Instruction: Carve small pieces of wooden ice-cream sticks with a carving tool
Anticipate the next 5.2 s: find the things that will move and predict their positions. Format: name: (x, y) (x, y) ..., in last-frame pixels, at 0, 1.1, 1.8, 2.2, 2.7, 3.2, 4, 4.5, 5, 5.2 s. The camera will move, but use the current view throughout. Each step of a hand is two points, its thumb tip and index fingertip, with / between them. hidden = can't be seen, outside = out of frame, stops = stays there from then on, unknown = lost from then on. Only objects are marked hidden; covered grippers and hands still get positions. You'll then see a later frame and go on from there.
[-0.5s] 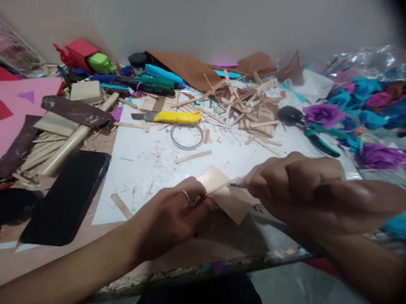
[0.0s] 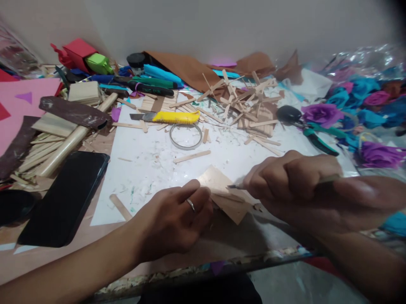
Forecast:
wooden ice-cream stick: (222, 194) (219, 192) (216, 193) (215, 193) (216, 191) (216, 189) stops
wooden-handled carving tool: (282, 183) (268, 193) (270, 197) (273, 198) (273, 197) (272, 192) (270, 187) (264, 219) (263, 198) (263, 190)
left hand: (206, 208)/(206, 211) (209, 206)/(214, 207) (211, 201)/(209, 208) (213, 198)/(209, 208) (203, 197)/(217, 195) (202, 194)/(214, 198) (207, 192)/(209, 195) (213, 186)/(199, 194) (211, 185)/(199, 195) (210, 197)/(205, 202)
right hand: (357, 184)/(317, 202) (310, 194)/(297, 210) (282, 197)/(303, 214) (297, 202)/(309, 218) (286, 197)/(307, 217) unknown

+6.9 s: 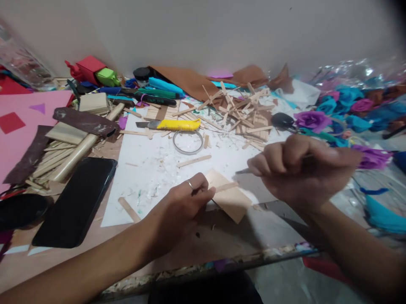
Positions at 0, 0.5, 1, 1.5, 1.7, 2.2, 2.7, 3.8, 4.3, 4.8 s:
wooden ice-cream stick: (219, 189) (218, 181) (215, 188) (216, 194) (217, 193) (215, 199) (220, 203) (212, 189) (210, 186) (210, 185)
wooden-handled carving tool: (276, 165) (247, 182) (247, 190) (249, 198) (249, 197) (248, 202) (241, 207) (245, 189) (244, 185) (268, 173)
left hand: (212, 205)/(215, 207) (206, 185)/(205, 190) (213, 195)/(213, 201) (210, 202)/(212, 206) (211, 200)/(213, 205) (213, 202)/(210, 212) (209, 208)/(204, 221) (209, 189)/(208, 195) (205, 187)/(198, 201) (200, 196)/(198, 190)
right hand: (310, 156)/(301, 180) (225, 185)/(224, 189) (222, 193)/(221, 196) (221, 198)/(221, 203) (222, 196)/(220, 202) (224, 200)/(231, 210) (228, 205)/(231, 215) (223, 194)/(234, 202) (224, 189)/(238, 193) (308, 157)/(268, 188)

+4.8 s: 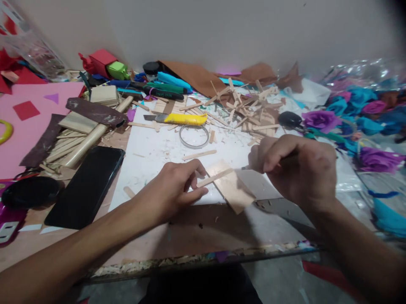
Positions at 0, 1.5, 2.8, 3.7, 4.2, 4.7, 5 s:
wooden ice-cream stick: (214, 177) (224, 190) (223, 187) (216, 192) (224, 188) (223, 187) (221, 183)
wooden-handled carving tool: (276, 161) (278, 209) (270, 177) (252, 197) (270, 169) (275, 153) (252, 177)
left hand: (203, 188)/(202, 182) (221, 194)/(212, 196) (219, 191)/(208, 201) (216, 189)/(210, 200) (221, 191)/(215, 196) (216, 190)/(211, 196) (214, 186)/(209, 192)
right hand: (319, 142)/(275, 177) (325, 237)/(302, 227) (342, 147)/(284, 197) (260, 196)/(274, 214) (315, 112)/(284, 175) (323, 96)/(296, 154) (227, 182)/(228, 179)

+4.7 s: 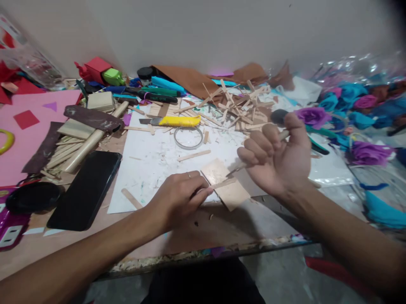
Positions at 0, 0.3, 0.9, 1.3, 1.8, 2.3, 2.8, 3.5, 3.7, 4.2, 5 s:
wooden-handled carving tool: (261, 151) (241, 175) (236, 190) (236, 196) (243, 190) (240, 186) (238, 184) (281, 153) (267, 162) (266, 171) (262, 177)
left hand: (211, 189)/(206, 195) (208, 185)/(203, 191) (211, 191)/(209, 196) (211, 195)/(208, 202) (209, 191)/(211, 193) (201, 193)/(213, 183) (202, 190)/(213, 184) (206, 194)/(214, 192) (210, 199)/(221, 190) (214, 202)/(221, 193) (212, 205)/(215, 190)
right hand: (300, 97)/(281, 151) (219, 180)/(220, 178) (220, 192)/(224, 199) (217, 196)/(227, 201) (221, 189)/(226, 198) (218, 191)/(218, 193) (221, 187)/(221, 190) (294, 134)/(286, 167) (317, 122)/(289, 168) (303, 158)/(288, 177) (284, 180)/(286, 180)

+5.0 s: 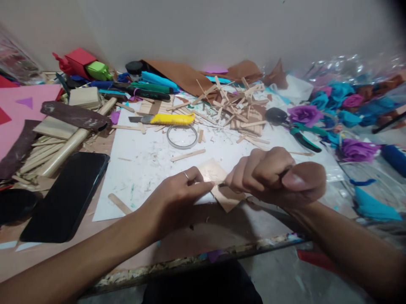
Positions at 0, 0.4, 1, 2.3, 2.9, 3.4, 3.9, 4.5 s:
wooden-handled carving tool: (260, 178) (261, 179) (259, 180) (260, 179) (256, 179) (256, 180) (256, 180) (242, 179)
left hand: (208, 208)/(211, 192) (211, 208)/(211, 194) (212, 208)/(211, 193) (212, 207)/(212, 192) (212, 206)/(211, 196) (212, 211)/(211, 195) (212, 210)/(211, 195) (202, 196)/(211, 196)
right hand: (285, 183)/(284, 181) (285, 186)/(285, 183) (276, 187)/(284, 180) (288, 195)/(289, 182) (271, 192)/(283, 182) (277, 194)/(285, 182) (272, 194)/(283, 182) (248, 182)/(272, 178)

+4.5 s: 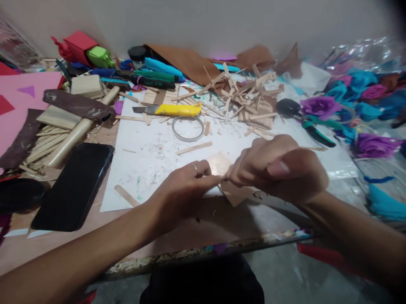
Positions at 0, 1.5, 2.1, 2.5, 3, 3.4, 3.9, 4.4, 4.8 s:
wooden ice-cream stick: (223, 178) (216, 173) (219, 171) (216, 173) (217, 178) (215, 175) (216, 176) (219, 174) (218, 178)
wooden-handled carving tool: (255, 172) (245, 172) (251, 173) (247, 174) (251, 179) (253, 178) (248, 175) (256, 173) (249, 175)
left hand: (208, 190)/(217, 189) (208, 171)/(211, 173) (210, 173)/(213, 174) (212, 178)/(214, 180) (212, 185)/(212, 188) (215, 179)/(215, 181) (211, 181)/(212, 185) (214, 180)/(214, 187) (216, 181)/(214, 193)
right hand: (265, 176)/(288, 172) (227, 178)/(227, 177) (230, 176)/(225, 173) (224, 177)/(222, 177) (227, 179)/(226, 184) (227, 175)/(225, 180) (227, 176)/(226, 180) (225, 180)/(225, 185) (224, 180)/(226, 188)

